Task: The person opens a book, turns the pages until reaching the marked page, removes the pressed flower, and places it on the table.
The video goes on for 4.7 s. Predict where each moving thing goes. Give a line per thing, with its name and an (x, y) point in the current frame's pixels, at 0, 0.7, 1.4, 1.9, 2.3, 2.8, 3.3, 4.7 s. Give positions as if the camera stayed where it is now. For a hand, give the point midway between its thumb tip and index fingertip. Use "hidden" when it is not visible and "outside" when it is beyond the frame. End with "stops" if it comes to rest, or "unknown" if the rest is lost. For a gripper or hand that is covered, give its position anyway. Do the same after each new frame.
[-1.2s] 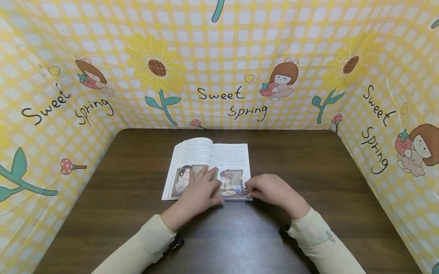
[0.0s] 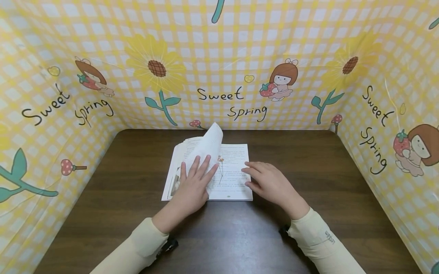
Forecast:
right hand: (237, 176) (237, 177) (236, 176) (222, 176) (215, 180) (220, 176) (224, 174) (234, 169)

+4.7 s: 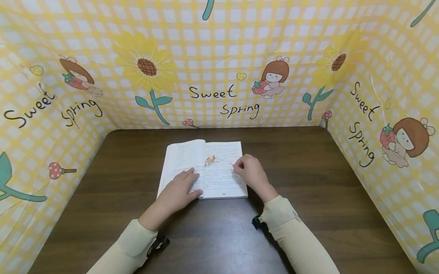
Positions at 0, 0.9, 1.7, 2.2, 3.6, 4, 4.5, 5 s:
pressed orange flower: (215, 160) (235, 152) (253, 154) (256, 159) stops
right hand: (229, 167) (246, 163) (263, 166) (266, 169) (264, 169) (264, 163) (259, 161) (252, 168)

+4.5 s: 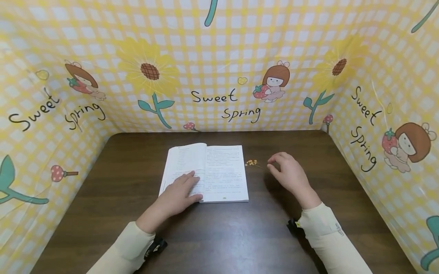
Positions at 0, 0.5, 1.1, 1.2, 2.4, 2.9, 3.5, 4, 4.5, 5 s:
left hand: (193, 186) (190, 189) (186, 187) (185, 187) (179, 187) (178, 183) (174, 181) (162, 173) (167, 173) (183, 168)
right hand: (260, 164) (253, 171) (247, 179) (246, 180) (241, 190) (241, 190) unknown

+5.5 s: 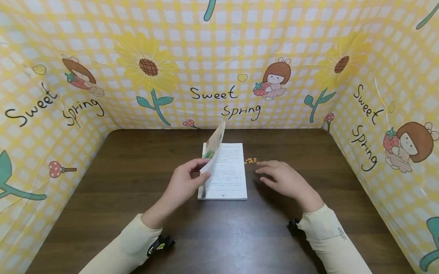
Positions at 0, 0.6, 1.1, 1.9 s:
left hand: (204, 167) (228, 176) (236, 181) (238, 192)
right hand: (251, 175) (256, 172) (257, 171) (259, 170)

